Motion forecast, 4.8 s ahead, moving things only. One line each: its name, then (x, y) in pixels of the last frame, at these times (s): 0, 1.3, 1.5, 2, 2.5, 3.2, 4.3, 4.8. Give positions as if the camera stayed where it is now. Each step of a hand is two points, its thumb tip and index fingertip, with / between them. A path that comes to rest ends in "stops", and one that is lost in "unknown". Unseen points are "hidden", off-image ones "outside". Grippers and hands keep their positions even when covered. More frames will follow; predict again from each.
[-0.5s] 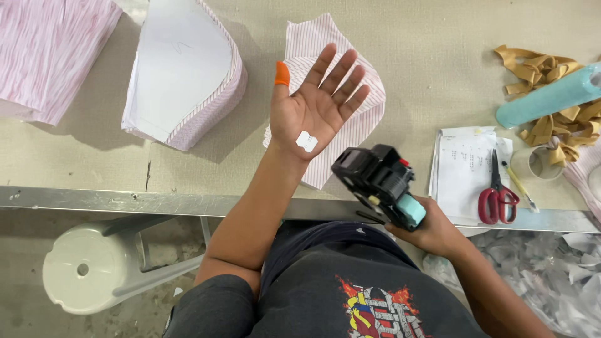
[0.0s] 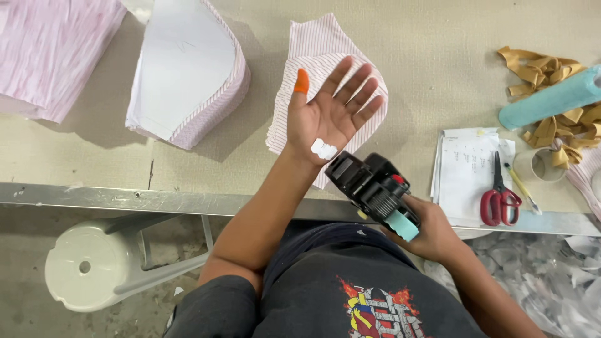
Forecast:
black label gun with teal roll: (374, 192) (339, 160) (324, 163) (320, 163) (354, 224) (401, 168) (371, 178) (384, 149)
left hand: (299, 65)/(359, 60) (357, 162)/(348, 139) (339, 164)/(329, 140) (331, 172)/(322, 145) (359, 182)/(376, 193) (325, 176)/(320, 176) (310, 169)/(309, 159) (283, 131)/(282, 123)
right hand: (382, 227)/(391, 217) (372, 161)/(372, 186) (351, 163)/(348, 179) (349, 167)/(330, 164) (395, 240)/(379, 191) (387, 201)/(400, 207) (361, 209)/(378, 216) (365, 182)/(380, 184)

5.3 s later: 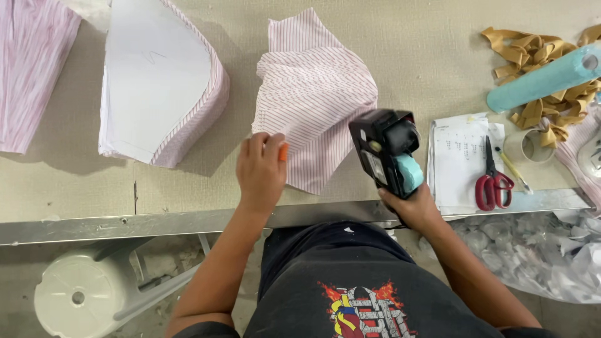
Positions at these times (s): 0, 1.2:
black label gun with teal roll: (388, 155) (374, 164)
left hand: (290, 150)/(286, 144) (299, 177)/(299, 174)

